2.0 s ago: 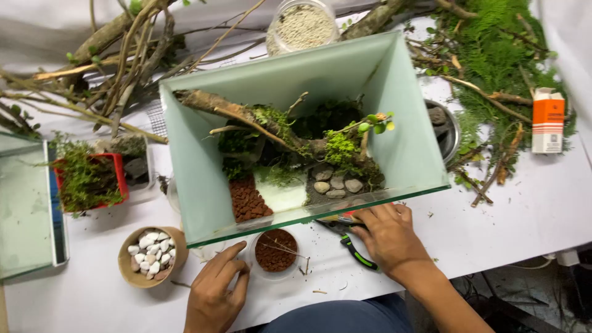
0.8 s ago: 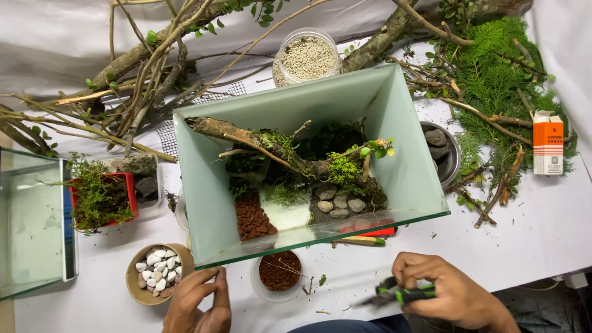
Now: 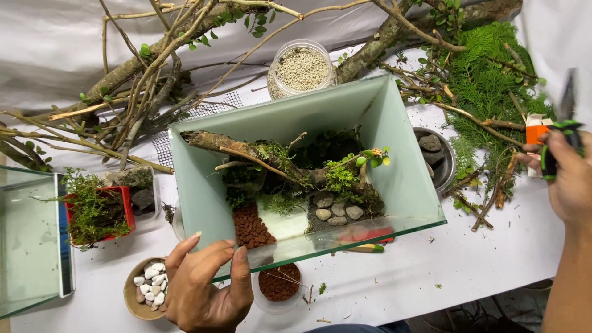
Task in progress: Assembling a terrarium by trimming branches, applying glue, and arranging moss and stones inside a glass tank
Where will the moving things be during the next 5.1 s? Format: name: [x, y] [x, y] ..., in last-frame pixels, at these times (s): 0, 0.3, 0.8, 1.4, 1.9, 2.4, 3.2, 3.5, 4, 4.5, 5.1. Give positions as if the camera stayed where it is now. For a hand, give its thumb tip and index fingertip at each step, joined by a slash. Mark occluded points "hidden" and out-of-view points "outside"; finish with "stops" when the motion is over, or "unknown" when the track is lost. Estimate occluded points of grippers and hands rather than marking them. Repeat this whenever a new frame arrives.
black and green pliers: [561, 131] [513, 92] [523, 95] [546, 139] [552, 120] [532, 149] [344, 134] [345, 129] [461, 154] [427, 165] [416, 132]
short thick stick: [505, 125] [505, 125] [499, 128] [492, 132] [515, 116] [447, 141] [422, 102] [408, 131] [383, 185] [374, 209] [383, 171]
left hand: [235, 245]/[233, 254] [236, 246]/[234, 252] [236, 247]/[233, 252] [235, 248]/[233, 254] [235, 251]/[233, 255] [234, 250]/[234, 256] [228, 253]/[230, 256] [230, 252]/[229, 257] [275, 247]/[259, 235] [330, 187]/[320, 194] [359, 167]/[351, 167]
right hand: [552, 135]/[553, 134] [488, 102]/[511, 114] [498, 117]/[513, 111] [512, 165]/[539, 171] [513, 138]/[532, 131] [491, 164]/[501, 152] [361, 148]/[373, 146] [361, 144]/[374, 141] [445, 183]/[479, 183] [420, 210]/[417, 194] [401, 171]/[406, 160]

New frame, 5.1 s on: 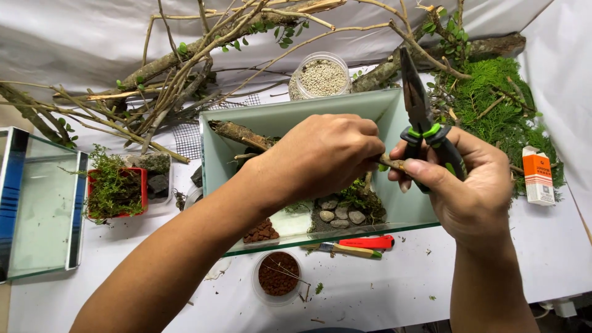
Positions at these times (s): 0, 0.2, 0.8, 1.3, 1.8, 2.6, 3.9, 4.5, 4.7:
black and green pliers: [424, 132] [426, 123] [426, 124] [420, 125] [417, 126] [410, 129] [405, 132] stops
short thick stick: [392, 164] [391, 149] hidden hidden hidden hidden hidden hidden hidden
left hand: [369, 162]/[362, 162] [368, 142]/[371, 140] [366, 131]/[368, 135] [367, 134]/[364, 139] [362, 140]/[358, 145] [358, 143]/[354, 150] [360, 142]/[362, 147] [363, 137]/[362, 145] [363, 137]/[363, 143]
right hand: [408, 165]/[412, 156] [412, 137]/[419, 145] [408, 134]/[419, 145] [405, 134]/[417, 149] [402, 137]/[411, 146] [396, 141]/[408, 148] [393, 146]/[409, 152] stops

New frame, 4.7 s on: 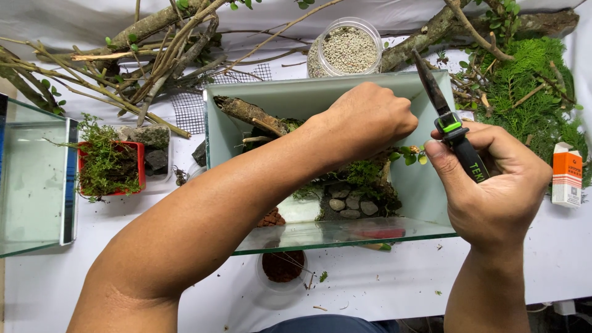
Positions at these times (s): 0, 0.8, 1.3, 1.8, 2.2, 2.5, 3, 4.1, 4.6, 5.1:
black and green pliers: [450, 127] [449, 126] [451, 125] [455, 124] [509, 118] [509, 111] hidden [550, 67] [404, 47] [363, 4]
short thick stick: hidden hidden hidden hidden [450, 98] [519, 110] [560, 137] hidden hidden [528, 116]
left hand: [389, 124]/[388, 131] [387, 137]/[384, 149] [396, 136]/[382, 155] [395, 125]/[382, 132] [428, 111]/[412, 119] [491, 129]/[473, 130] [132, 40]/[128, 28] [255, 9]/outside outside outside
right hand: [431, 142]/[452, 152] [431, 142]/[446, 150] [436, 139]/[445, 150] [441, 138]/[445, 147] [453, 136]/[467, 114] [438, 134]/[461, 154] [589, 114]/[578, 115] [543, 84]/[496, 92] [395, 89]/[398, 57] [346, 47]/[360, 30]

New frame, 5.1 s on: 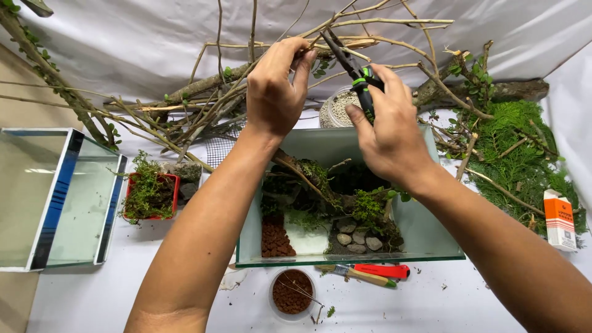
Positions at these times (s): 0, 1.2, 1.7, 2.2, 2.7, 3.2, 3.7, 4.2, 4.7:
black and green pliers: [361, 80] [382, 104] [466, 25] outside outside [403, 2] [406, 18] [409, 21] [416, 13]
left hand: [311, 52]/[308, 49] [330, 46]/[328, 38] [327, 62]/[330, 38] [323, 64]/[330, 44] [321, 64]/[327, 46] outside/[363, 2] [416, 7]/outside outside [387, 14]/outside
right hand: [349, 107]/[359, 96] [377, 129]/[380, 119] [453, 62]/[469, 53] [439, 32]/[459, 42] [398, 16]/[424, 16] [383, 17]/[416, 19] [386, 28]/[416, 39] [391, 34]/[414, 42] [404, 23]/[421, 23]

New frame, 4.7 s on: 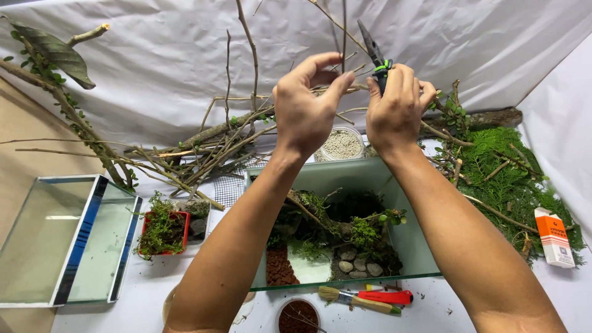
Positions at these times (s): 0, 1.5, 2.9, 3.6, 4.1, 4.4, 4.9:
black and green pliers: [381, 68] [534, 197] [480, 212] [475, 212] [470, 212] [463, 217] [463, 217]
thin forked twig: [343, 39] [345, 85] [372, 99] [366, 101] [369, 100] [372, 102] [411, 138]
left hand: [352, 75]/[344, 57] [343, 112]/[342, 98] [363, 120]/[359, 126] [362, 119]/[357, 123] [366, 120]/[360, 125] [366, 123]/[362, 127] [380, 141]/[375, 148]
right hand: [372, 77]/[387, 75] [538, 203]/[523, 217] [468, 220]/[484, 225] [472, 220]/[481, 223] [467, 218]/[476, 226] [500, 180]/[507, 181] [435, 144]/[455, 120]

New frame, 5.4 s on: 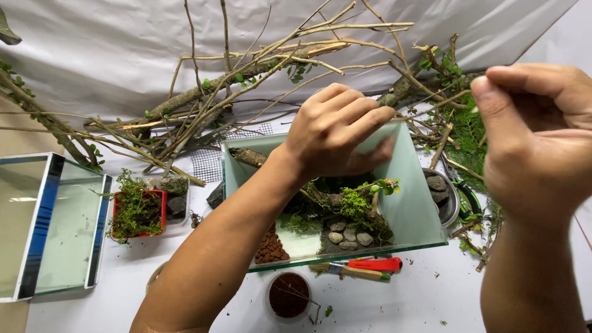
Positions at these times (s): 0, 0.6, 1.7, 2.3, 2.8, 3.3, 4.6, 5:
left hand: [397, 131]/[391, 117] [363, 94]/[365, 89] [358, 83]/[360, 84] [358, 85]/[361, 85] [355, 83]/[357, 85] stops
right hand: [482, 76]/[498, 74] [359, 180]/[351, 187] [353, 198]/[344, 200] [317, 188]/[316, 192] [306, 197]/[303, 200] [305, 198]/[310, 199] [319, 200]/[324, 199] [322, 200]/[326, 200]

